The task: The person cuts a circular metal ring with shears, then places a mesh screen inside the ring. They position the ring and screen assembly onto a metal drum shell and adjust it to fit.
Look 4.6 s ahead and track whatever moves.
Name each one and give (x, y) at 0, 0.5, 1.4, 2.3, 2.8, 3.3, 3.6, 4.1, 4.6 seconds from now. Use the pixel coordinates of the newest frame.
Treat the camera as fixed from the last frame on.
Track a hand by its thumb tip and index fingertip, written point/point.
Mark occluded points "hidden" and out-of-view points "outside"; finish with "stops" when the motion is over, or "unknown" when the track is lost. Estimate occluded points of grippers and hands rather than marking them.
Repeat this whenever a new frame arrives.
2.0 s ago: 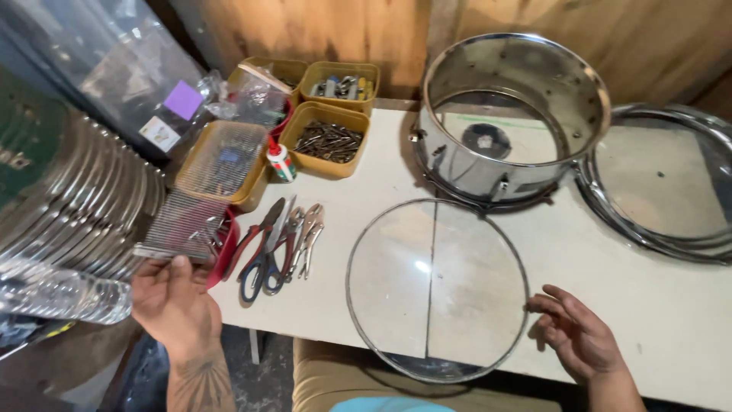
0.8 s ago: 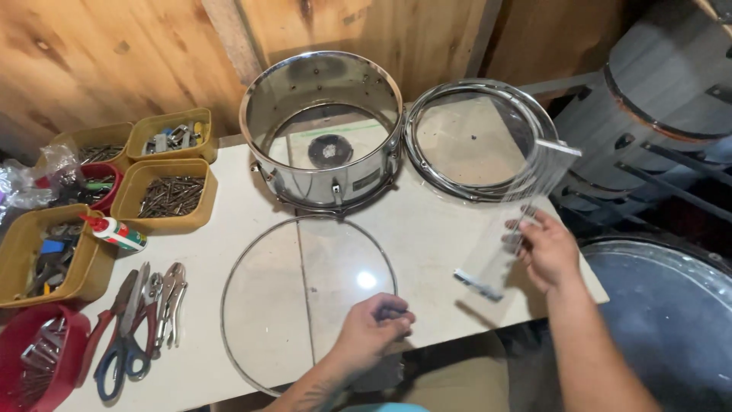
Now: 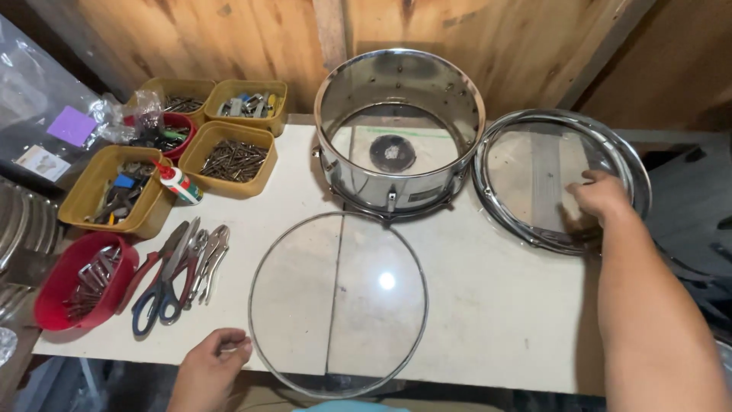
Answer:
clear drumhead with thin metal rim: (337, 304) (338, 303) (313, 223) (316, 193) (334, 200) (361, 219) (369, 241) (326, 281) (314, 235)
left hand: (247, 346)/(245, 339) (265, 354)/(254, 366) (201, 295)/(213, 292) (113, 306)/(143, 268) (129, 307)/(161, 262) (147, 288)/(151, 253) (141, 293)/(140, 254) (163, 273)/(142, 253) (163, 289)/(156, 248)
right hand: (568, 184)/(582, 176) (429, 349)/(436, 368) (403, 178)/(409, 175) (468, 233)/(455, 223) (483, 231)/(468, 224) (478, 231)/(468, 216) (477, 237)/(470, 216) (462, 259)/(460, 223) (462, 266)/(474, 225)

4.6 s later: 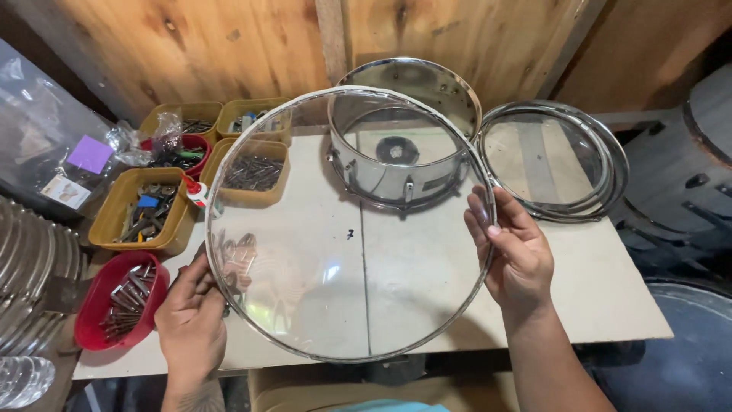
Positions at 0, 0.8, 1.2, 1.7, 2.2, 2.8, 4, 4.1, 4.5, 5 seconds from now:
clear drumhead with thin metal rim: (350, 223) (362, 220) (378, 216) (394, 207) (391, 209) (381, 214) (359, 296) (345, 298) (256, 275) (316, 230)
left hand: (220, 286)/(209, 249) (227, 290)/(225, 252) (241, 274)/(238, 247) (294, 283)/(307, 272) (291, 282)/(305, 281) (281, 278)/(292, 284) (277, 325)/(277, 326) (253, 315)/(258, 314) (144, 323)/(154, 291) (238, 313)/(239, 290)
right hand: (490, 230)/(495, 194) (499, 216)/(506, 204) (503, 208)/(511, 200) (509, 208)/(514, 205) (505, 208)/(511, 205) (493, 213)/(497, 210) (452, 285)/(455, 278) (447, 287)/(444, 284) (413, 231)/(413, 222) (454, 284)/(437, 256)

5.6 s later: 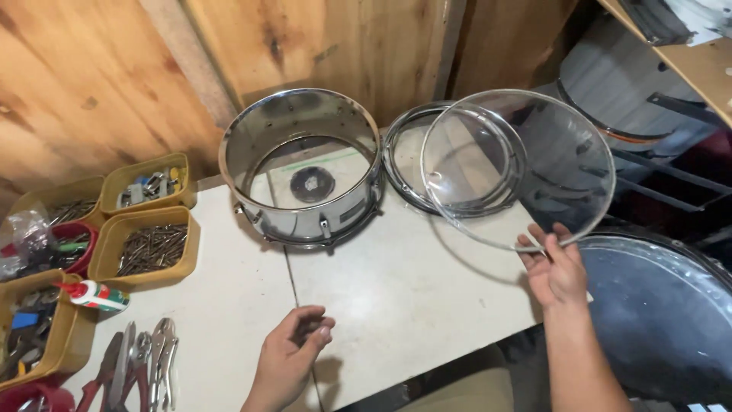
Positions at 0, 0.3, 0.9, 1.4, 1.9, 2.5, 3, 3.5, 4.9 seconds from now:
clear drumhead with thin metal rim: (518, 169) (480, 158) (460, 157) stops
left hand: (324, 331)/(323, 315) (290, 356)/(287, 343) (292, 356)/(289, 341) (297, 351)/(291, 335) (294, 350)/(291, 337) (277, 356)/(252, 340) stops
right hand: (549, 235)/(554, 227) (505, 198)/(512, 198) (471, 200)/(480, 233) (482, 200)/(493, 234) (418, 227)/(428, 241) (328, 238)/(324, 199) (327, 241)/(322, 200) (325, 241)/(319, 201) (516, 229)/(524, 226)

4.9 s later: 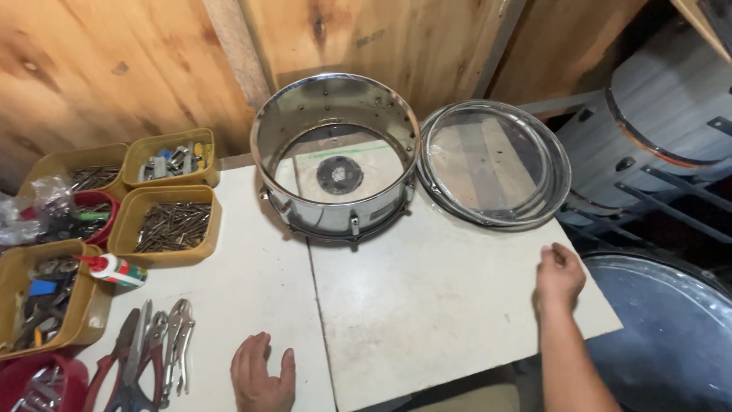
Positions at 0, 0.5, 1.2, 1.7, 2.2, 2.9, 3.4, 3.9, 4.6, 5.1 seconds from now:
metal snare wire strip: (480, 164) (480, 164) (479, 162) (487, 178) (507, 233) (518, 287) (542, 261) (425, 139) (355, 140) (353, 143)
clear drumhead with thin metal rim: (498, 161) (498, 161) (501, 158) (509, 179) (531, 238) (545, 303) (570, 274) (420, 111) (342, 132) (343, 135)
stack of chrome drum hoops: (492, 167) (492, 167) (493, 163) (501, 181) (522, 240) (534, 301) (556, 276) (407, 109) (338, 138) (339, 139)
left hand: (288, 351)/(265, 338) (291, 351)/(268, 335) (293, 349)/(269, 334) (294, 349)/(268, 333) (425, 284)/(422, 289) (466, 290)/(439, 275) (479, 272)/(450, 247) (342, 155)/(313, 138) (270, 153)/(262, 152) (250, 131)/(241, 147)
right hand: (546, 246)/(554, 243) (556, 189)/(553, 210) (547, 181)/(550, 181) (557, 209)/(573, 200) (588, 273)/(599, 262) (588, 341)/(593, 333) (617, 325)/(621, 302) (493, 160)/(504, 140) (416, 150)/(432, 139) (422, 121)/(439, 137)

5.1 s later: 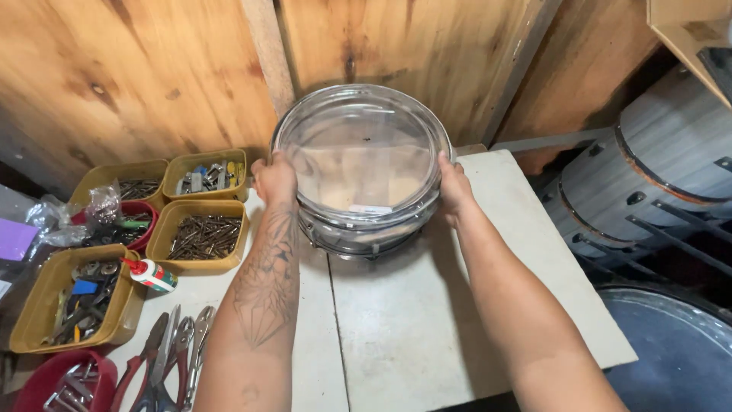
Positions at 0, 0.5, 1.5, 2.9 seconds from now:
metal snare wire strip: (372, 166) (369, 165) (407, 167) (411, 185)
clear drumhead with thin metal rim: (364, 158) (363, 157) (400, 163) (408, 178)
stack of chrome drum hoops: (360, 161) (358, 160) (394, 166) (403, 179)
chrome drum shell: (360, 189) (359, 185) (396, 192) (400, 204)
left hand: (279, 151)/(268, 165) (268, 197)/(283, 201) (326, 221)/(330, 225) (321, 226)/(323, 238)
right hand: (439, 148)/(453, 163) (432, 216)/(433, 204) (459, 229)/(459, 216) (465, 260)/(465, 258)

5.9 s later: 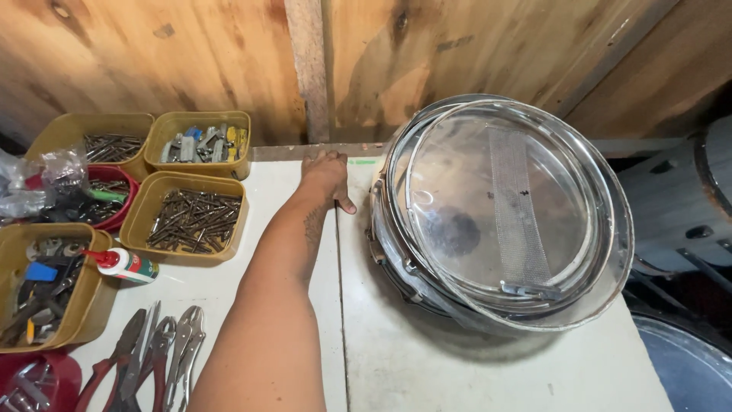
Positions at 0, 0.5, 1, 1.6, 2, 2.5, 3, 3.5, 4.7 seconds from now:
metal snare wire strip: (515, 208) (515, 208) (515, 208) (515, 208) (515, 208) (515, 208) (515, 208) (515, 208) (563, 194)
clear drumhead with thin metal rim: (519, 215) (519, 215) (519, 215) (519, 215) (519, 215) (519, 215) (519, 215) (519, 215) (566, 198)
stack of chrome drum hoops: (503, 211) (503, 211) (503, 211) (503, 211) (503, 211) (503, 211) (503, 211) (503, 211) (552, 194)
chrome drum shell: (480, 223) (480, 223) (480, 223) (480, 223) (480, 223) (480, 223) (480, 223) (480, 223) (517, 211)
left hand: (354, 212)/(344, 157) (353, 212)/(342, 157) (321, 220)/(300, 196) outside/(313, 392) outside outside outside outside/(313, 411) (455, 286)/(429, 232)

